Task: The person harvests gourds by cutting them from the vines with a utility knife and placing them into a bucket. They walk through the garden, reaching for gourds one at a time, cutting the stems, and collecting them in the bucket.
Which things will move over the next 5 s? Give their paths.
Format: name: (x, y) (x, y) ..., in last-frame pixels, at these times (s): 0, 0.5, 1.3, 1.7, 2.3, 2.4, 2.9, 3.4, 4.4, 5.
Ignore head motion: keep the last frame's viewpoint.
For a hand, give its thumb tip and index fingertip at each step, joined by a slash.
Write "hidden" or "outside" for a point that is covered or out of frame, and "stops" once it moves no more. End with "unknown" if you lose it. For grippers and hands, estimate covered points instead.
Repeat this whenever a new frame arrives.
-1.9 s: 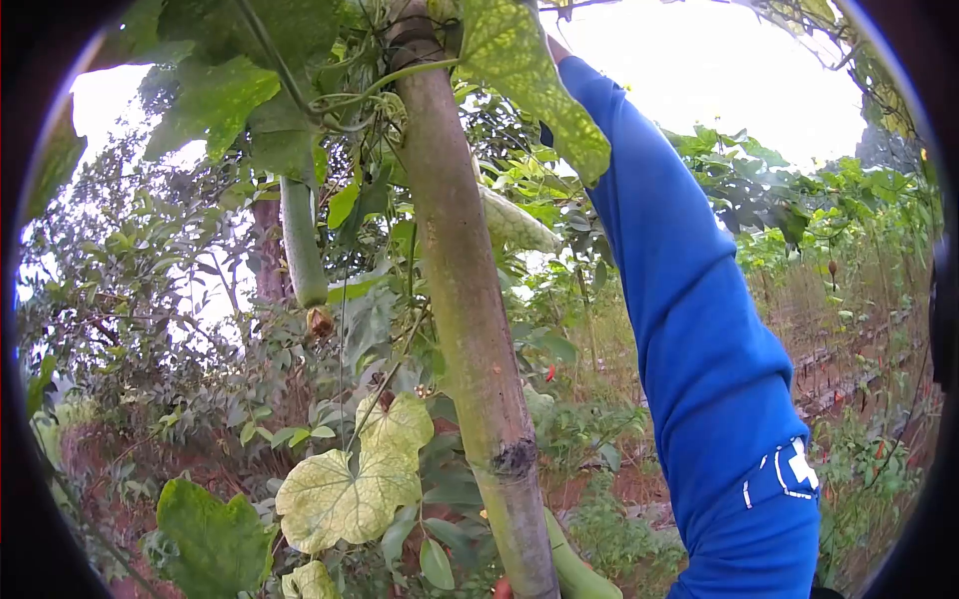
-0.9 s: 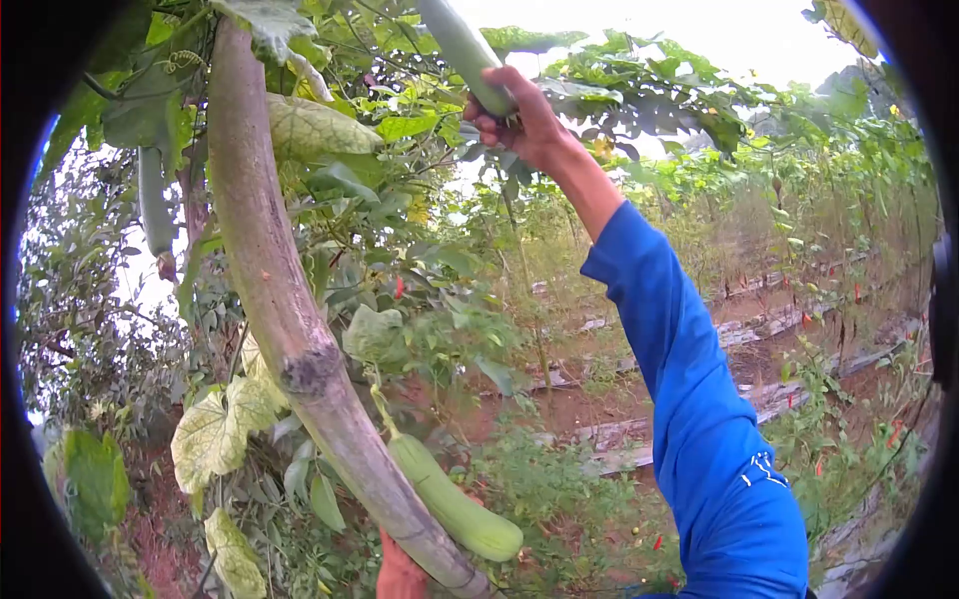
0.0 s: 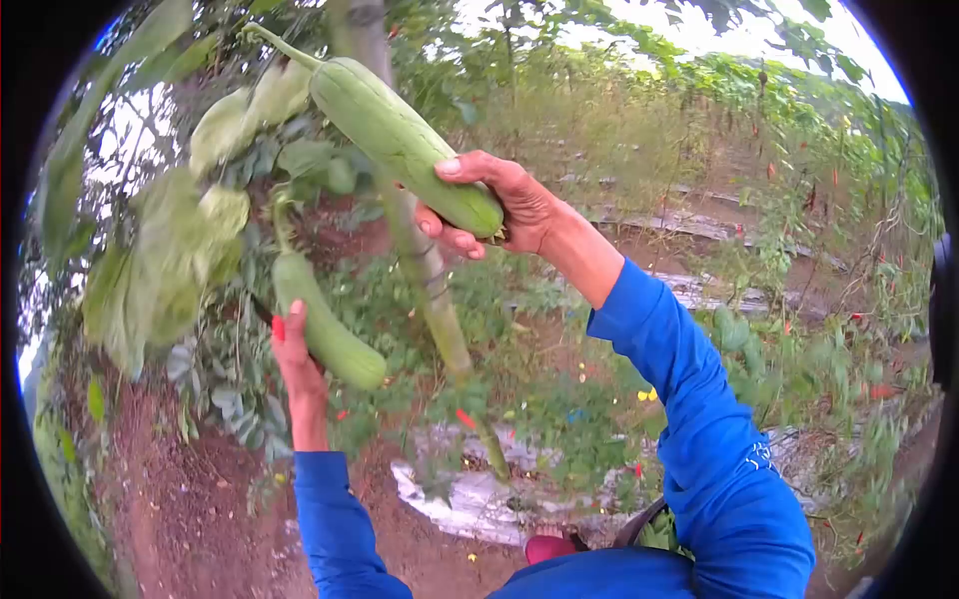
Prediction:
curved green gourd: (322, 326) (293, 571) outside outside outside outside outside outside hidden hidden
straight green gourd: (402, 142) (311, 535) outside outside outside outside outside (530, 591) hidden hidden
red utility knife: (274, 323) (268, 574) outside outside outside outside outside outside outside hidden
black bucket: (647, 530) (647, 530) (647, 530) (647, 530) (647, 530) (647, 530) (647, 530) (647, 530) (411, 555) (247, 555)
left hand: (291, 305)/(302, 300) (269, 561)/(289, 564) outside outside outside outside outside outside outside unknown
right hand: (448, 168)/(413, 196) (315, 572)/(308, 550) outside outside outside outside outside (551, 598)/(537, 584) outside (203, 590)/(209, 588)

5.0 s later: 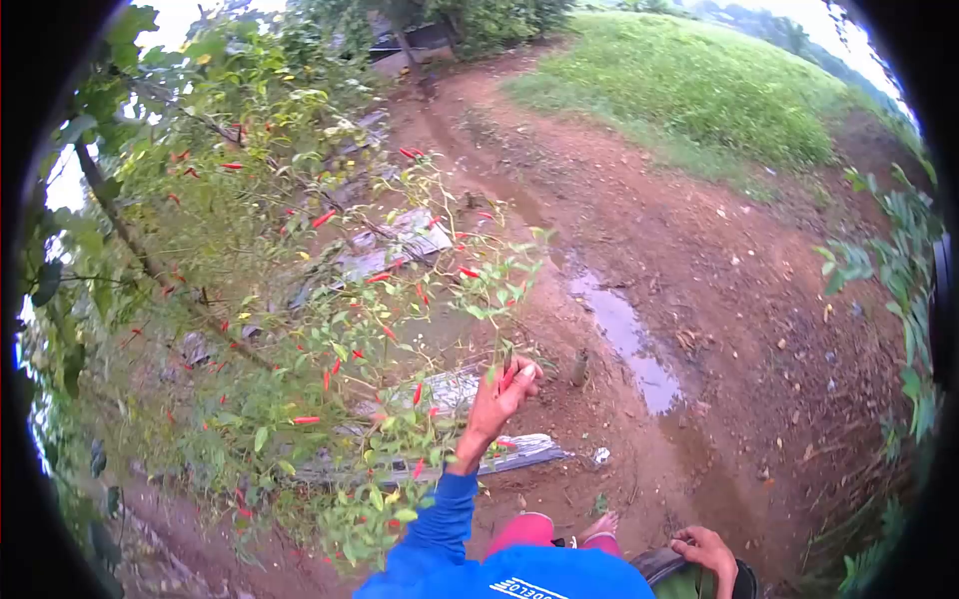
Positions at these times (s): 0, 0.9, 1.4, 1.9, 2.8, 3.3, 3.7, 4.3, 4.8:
red utility knife: (508, 376) (612, 291) (674, 243) (612, 208) (361, 165) (310, 122) (218, 99) (110, 118) (111, 109)
black bucket: (682, 580) (721, 213) (735, 161) (639, 96) (302, 164) stops
left hand: (532, 369)/(538, 374) (617, 295)/(617, 297) (678, 243)/(678, 250) (620, 207)/(623, 214) (365, 162)/(362, 166) (313, 119)/(309, 124) (222, 99)/(219, 108) (117, 119)/(106, 137) (118, 109)/(106, 122)
right hand: (676, 551)/(681, 541) (740, 292)/(742, 292) (755, 225)/(754, 227) (681, 182)/(682, 187) (457, 187)/(460, 195) (396, 173)/(395, 188) (301, 151)/(296, 160) (153, 119)/(141, 111) (136, 126)/(139, 120)

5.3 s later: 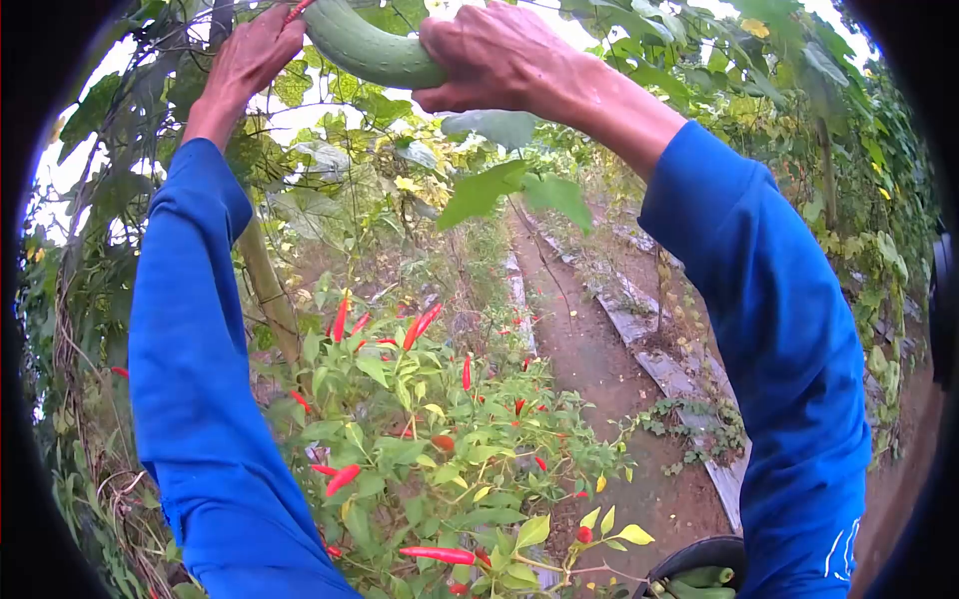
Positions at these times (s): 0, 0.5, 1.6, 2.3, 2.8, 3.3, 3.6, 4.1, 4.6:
red utility knife: (297, 10) hidden (827, 523) outside hidden hidden hidden hidden hidden
left hand: (297, 19)/(286, 24) (279, 63)/(269, 56) (822, 525)/(818, 521) outside unknown
right hand: (431, 95)/(473, 69) (743, 243)/(755, 205) unknown

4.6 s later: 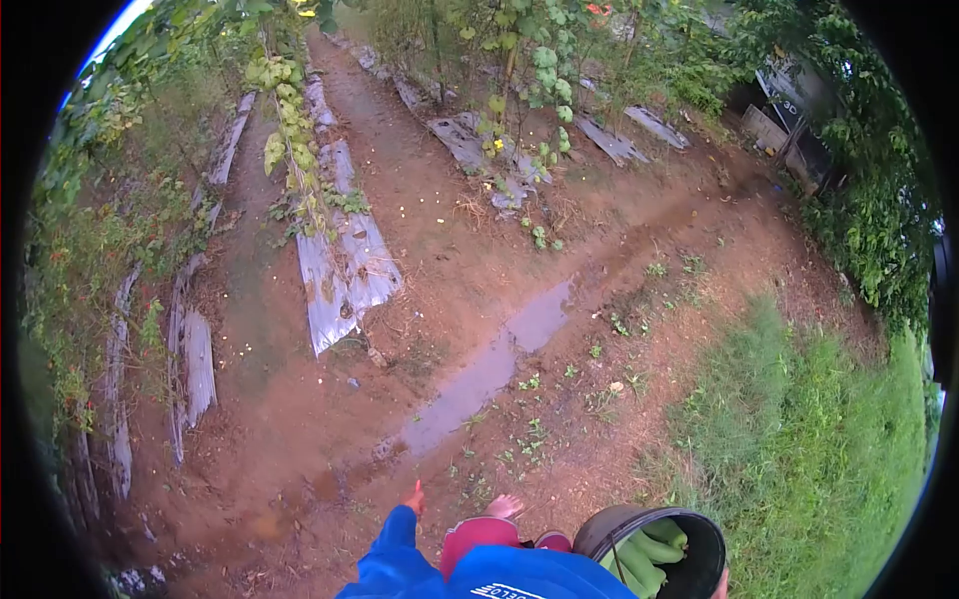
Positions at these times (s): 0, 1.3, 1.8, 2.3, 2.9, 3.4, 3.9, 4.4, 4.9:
long curved green gourd: hidden outside outside outside outside hidden (127, 544) (121, 520) (128, 529)
red utility knife: (418, 488) outside outside outside outside outside outside (180, 588) (150, 575)
black bucket: (652, 554) (562, 584) outside outside outside (162, 580) (140, 512) (136, 495) (138, 507)
left hand: (421, 490)/(423, 502) outside outside outside outside outside outside (181, 586)/(182, 588) (151, 574)/(154, 576)
right hand: (708, 551)/(704, 543) outside/(595, 584) outside outside outside unknown

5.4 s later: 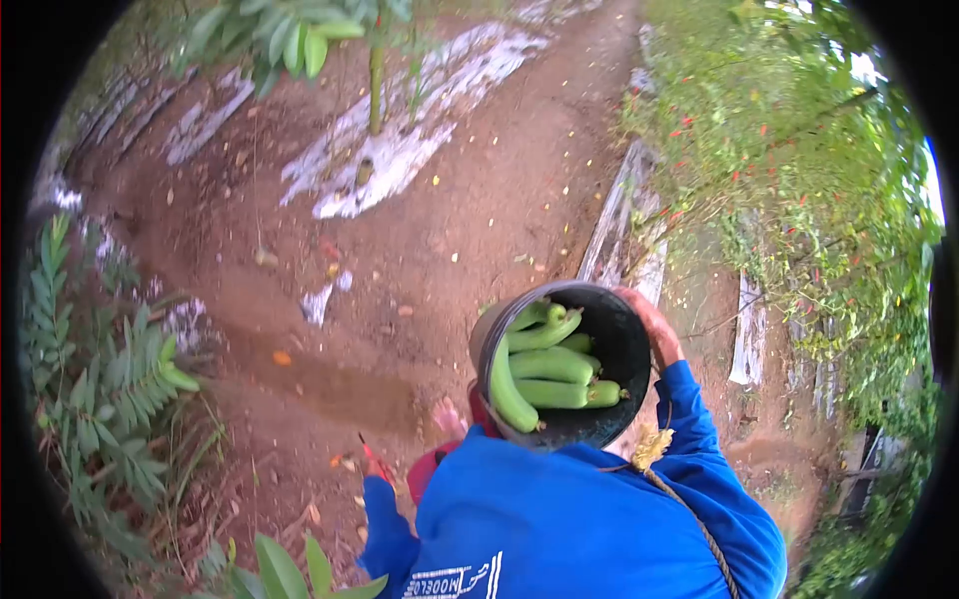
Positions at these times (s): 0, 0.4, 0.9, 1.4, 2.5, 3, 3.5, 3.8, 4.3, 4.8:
long curved green gourd: (505, 389) (412, 359) (269, 309) (197, 279) (122, 240) (105, 230) (110, 230) (98, 219) (81, 208) (84, 213)
red utility knife: (369, 454) (291, 381) (127, 239) hidden (41, 251) (45, 253) (49, 255) (51, 256) (49, 260) (52, 241)
black bucket: (562, 367) (470, 324) (300, 257) (215, 233) (135, 217) (117, 210) (121, 211) (106, 203) (90, 194) (91, 195)
left hand: (375, 451)/(376, 461) (304, 388)/(307, 392) (135, 243)/(141, 248) unknown
right hand: (625, 300)/(609, 292) (509, 259)/(497, 245) (316, 195)/(306, 188) (225, 169)/(226, 173) (148, 173)/(151, 172) (132, 177)/(131, 175) (135, 173)/(139, 173) (119, 168)/(122, 166) (101, 164)/(102, 162) (101, 166)/(102, 166)

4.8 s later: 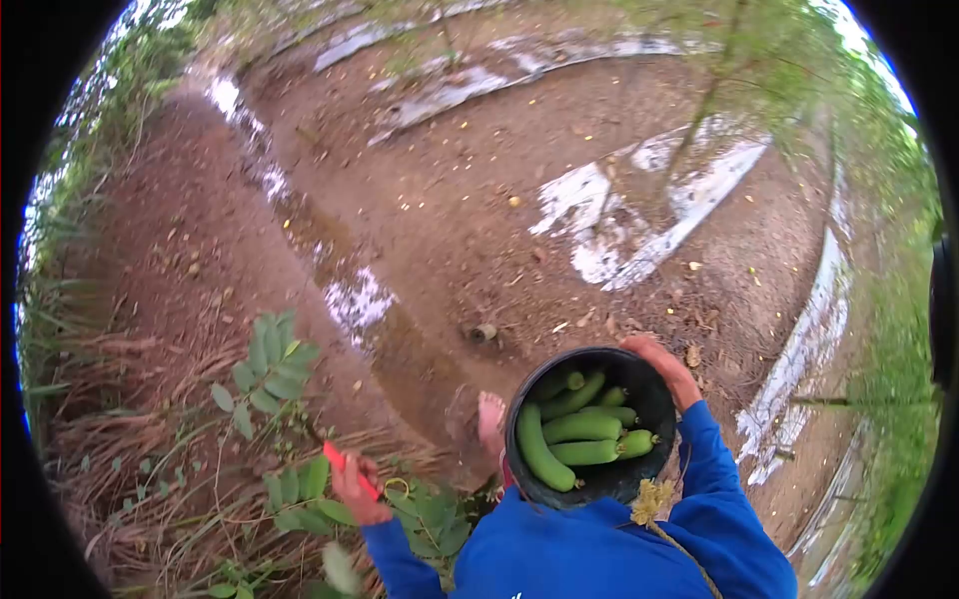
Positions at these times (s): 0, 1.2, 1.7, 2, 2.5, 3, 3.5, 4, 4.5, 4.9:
long curved green gourd: (536, 449) (383, 267) (377, 195) (390, 137) (394, 94) (443, 50) (517, 11) (559, 18) (589, 25) (618, 10)
red utility knife: (340, 461) (238, 199) (321, 159) (336, 123) (383, 97) (450, 44) (496, 29) (526, 10) outside (583, 4)
black bucket: (590, 428) (427, 252) (416, 185) (427, 134) (424, 97) (461, 55) (541, 17) (581, 12) (610, 21) (637, 12)
left hand: (346, 455)/(353, 454) (243, 200)/(247, 204) (320, 161)/(322, 168) (337, 125)/(335, 131) (382, 95)/(383, 100) (444, 44)/(449, 52) (496, 28)/(497, 36) (530, 10)/(527, 14) outside (587, 5)/(586, 9)
right hand: (631, 357)/(619, 345) (485, 197)/(481, 202) (479, 146)/(476, 157) (484, 117)/(479, 124) (466, 90)/(462, 98) (500, 49)/(496, 57) (575, 17)/(572, 18) (606, 6)/(604, 11) (629, 12)/(630, 19) (644, 3)/(647, 12)

